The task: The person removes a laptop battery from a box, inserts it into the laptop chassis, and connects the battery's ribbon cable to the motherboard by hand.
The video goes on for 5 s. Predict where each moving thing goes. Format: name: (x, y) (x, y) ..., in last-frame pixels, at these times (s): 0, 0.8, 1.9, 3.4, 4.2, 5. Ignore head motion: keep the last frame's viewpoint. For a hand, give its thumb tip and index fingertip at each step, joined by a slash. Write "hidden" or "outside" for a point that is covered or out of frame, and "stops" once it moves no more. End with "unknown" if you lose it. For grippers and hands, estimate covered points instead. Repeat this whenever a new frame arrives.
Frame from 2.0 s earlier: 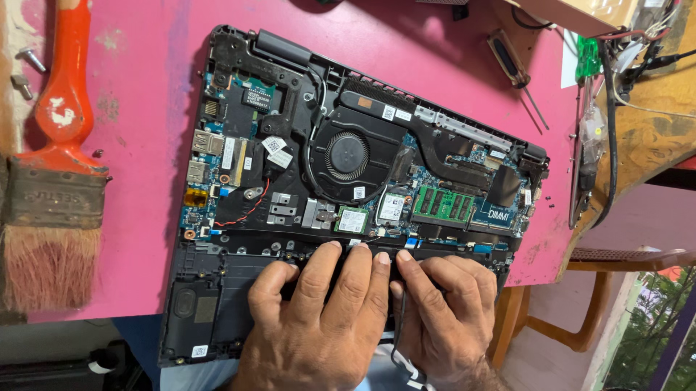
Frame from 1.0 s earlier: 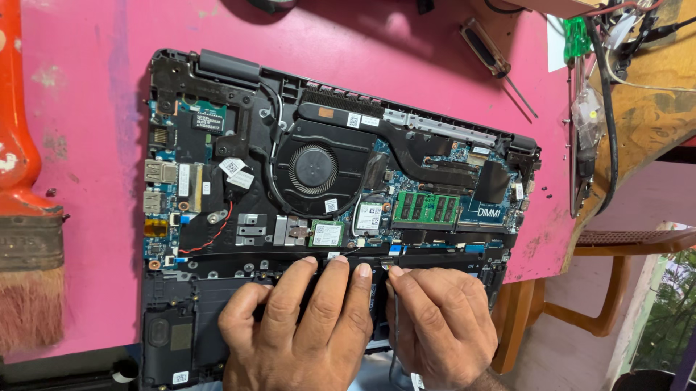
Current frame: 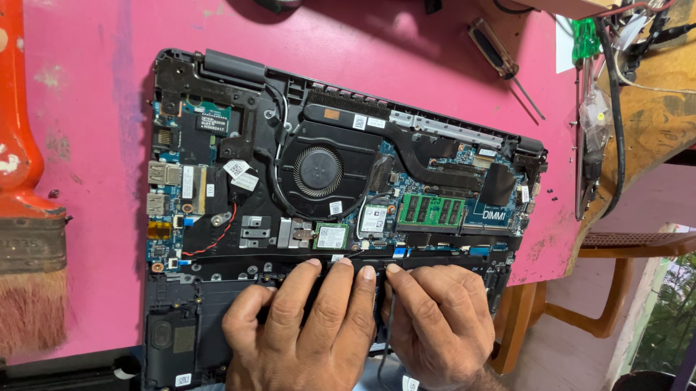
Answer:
black battery cable with white connectors: (389, 331) (410, 336) (413, 332) (414, 331) (405, 333) (411, 335)
left hand: (362, 303)/(365, 275) (364, 304)/(364, 273) (353, 314)/(349, 275) (353, 317)/(344, 288) stops

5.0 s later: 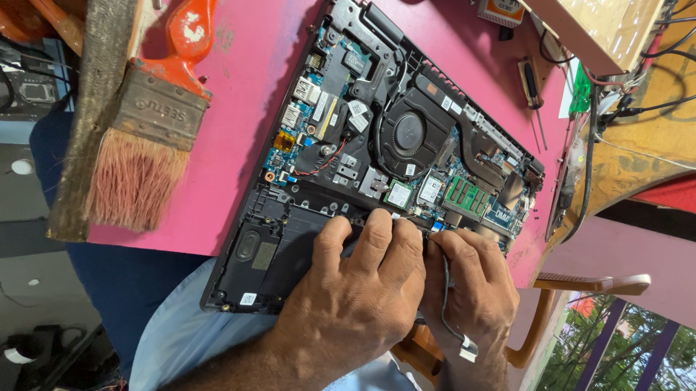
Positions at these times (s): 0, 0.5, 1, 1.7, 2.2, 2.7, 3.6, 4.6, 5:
black battery cable with white connectors: (445, 299) (470, 307) (498, 302) (439, 322) (409, 311) (414, 312) (412, 301) (434, 266) (435, 266)
left hand: (406, 268)/(397, 246) (408, 272)/(416, 235) (447, 293)/(459, 270) (399, 351)/(409, 333) (365, 357)/(363, 349) (349, 362)/(351, 353) (354, 340)/(346, 341) (413, 328)/(401, 331) (414, 333)/(401, 338)
right hand: (430, 242)/(441, 233) (446, 253)/(456, 243) (450, 303)/(443, 299) (412, 343)/(400, 339) (421, 345)/(414, 305) (465, 315)/(464, 290) (457, 299)/(479, 289) (476, 250)/(486, 239) (467, 255)/(484, 242)

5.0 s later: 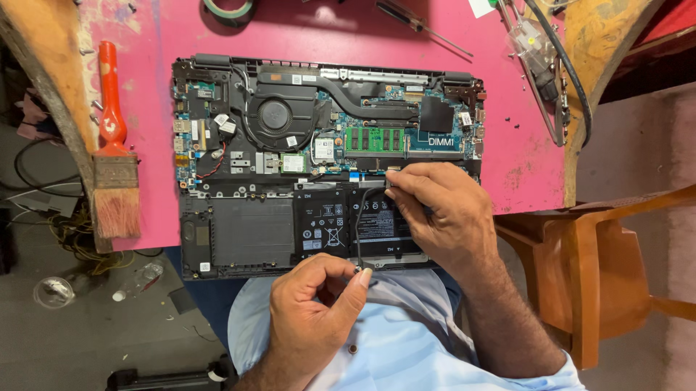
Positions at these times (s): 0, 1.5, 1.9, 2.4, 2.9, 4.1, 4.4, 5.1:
black Dell laptop battery: (364, 223) (364, 223) (364, 223) (364, 223) (364, 223) (360, 219) (321, 240) (341, 285)
left hand: (366, 277)/(358, 285) (369, 274)/(360, 278) (359, 276)/(353, 280) (313, 284)/(308, 272) (348, 266)/(338, 211) (375, 254)/(395, 183) (352, 271)/(327, 192) (366, 331)/(330, 220)
right hand: (389, 192)/(391, 174) (385, 189)/(388, 173) (387, 187)/(391, 174) (389, 185)/(384, 173) (448, 209)/(439, 201) (576, 226)/(579, 222) (538, 230)/(539, 225) (407, 340)/(438, 234)

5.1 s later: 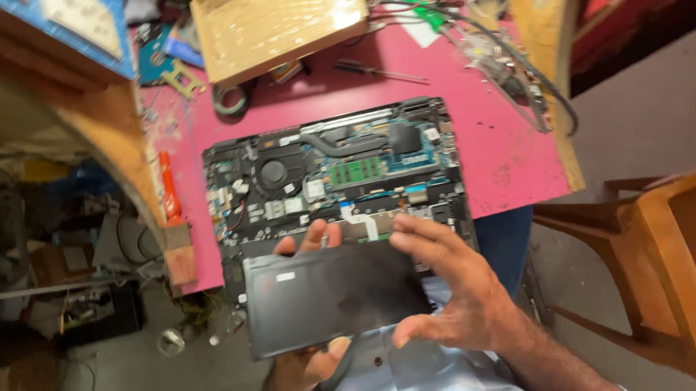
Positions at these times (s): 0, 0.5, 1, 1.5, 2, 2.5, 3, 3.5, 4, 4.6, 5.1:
black Dell laptop battery: (337, 295) (351, 264) (362, 257) (369, 253) (369, 250) (365, 241) (368, 247) (366, 239) (372, 279) (373, 268) (373, 269)
left hand: (351, 330)/(306, 241) (330, 323)/(300, 247) (303, 297)/(283, 259) (312, 294)/(291, 258) (327, 296)/(297, 254) (320, 283)/(295, 255) (327, 292)/(302, 272) (325, 279)/(299, 264) (292, 306)/(292, 277) (332, 315)/(312, 292) (333, 319)/(312, 296)
right hand: (396, 338)/(401, 237) (412, 262)/(419, 203) (426, 256)/(431, 204) (432, 252)/(439, 199) (431, 262)/(432, 209) (422, 260)/(430, 202) (430, 259)/(432, 204) (432, 255)/(437, 198) (442, 277)/(438, 264) (432, 261)/(428, 258) (443, 254)/(431, 253)

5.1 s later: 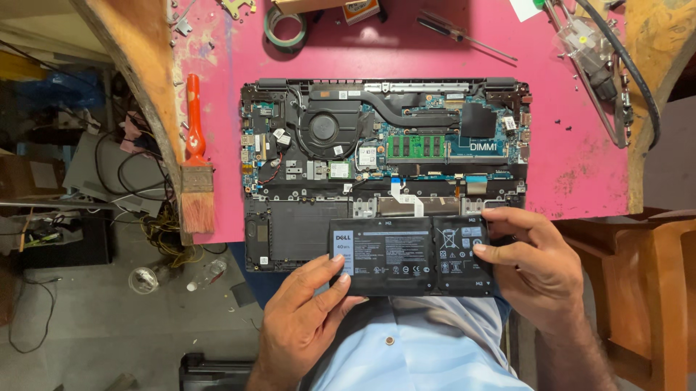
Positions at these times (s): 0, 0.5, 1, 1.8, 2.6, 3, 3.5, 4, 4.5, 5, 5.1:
black Dell laptop battery: (410, 256) (409, 227) (404, 229) (414, 228) (420, 230) (424, 230) (431, 230) stops
left hand: (361, 301)/(346, 275) (338, 266)/(341, 250) (334, 242)/(322, 216) (341, 244)/(331, 215) (348, 245)/(336, 211) (353, 243)/(341, 210) (360, 245)/(350, 212) (360, 245)/(349, 210) (365, 246)/(354, 212) stops
right hand: (485, 254)/(478, 251) (482, 230)/(488, 206) (479, 234)/(486, 211) (485, 227)/(491, 203) (497, 232)/(504, 206) (504, 232)/(514, 204) (508, 235)/(517, 207) (502, 235)/(509, 205) (500, 234)/(513, 203) (495, 234)/(506, 198) (494, 234)/(506, 198)

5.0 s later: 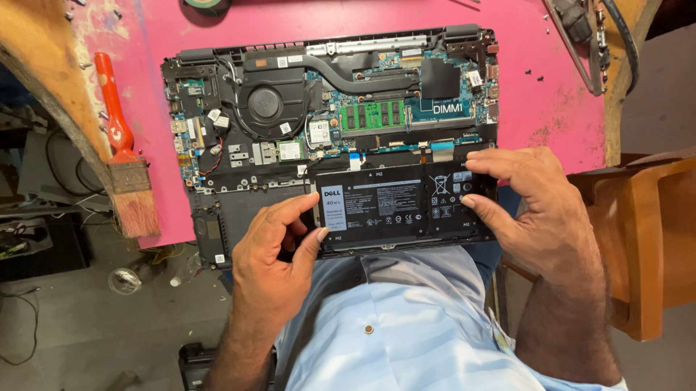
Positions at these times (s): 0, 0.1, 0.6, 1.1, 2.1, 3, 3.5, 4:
black Dell laptop battery: (398, 204) (396, 204) (397, 208) (390, 209) (386, 203) stops
left hand: (326, 231)/(310, 195) (325, 233)/(311, 196) (333, 236)/(315, 200) (334, 234)/(317, 202) (426, 246)/(396, 192) (425, 246)/(396, 192) (426, 249)/(395, 194) (408, 252)/(393, 204)
right hand: (464, 203)/(473, 163) (463, 203)/(473, 162) (464, 202)/(470, 164) (460, 207)/(458, 170) (453, 211)/(459, 183) (450, 185)/(462, 171) (450, 189)/(462, 171) (451, 200)/(465, 171)

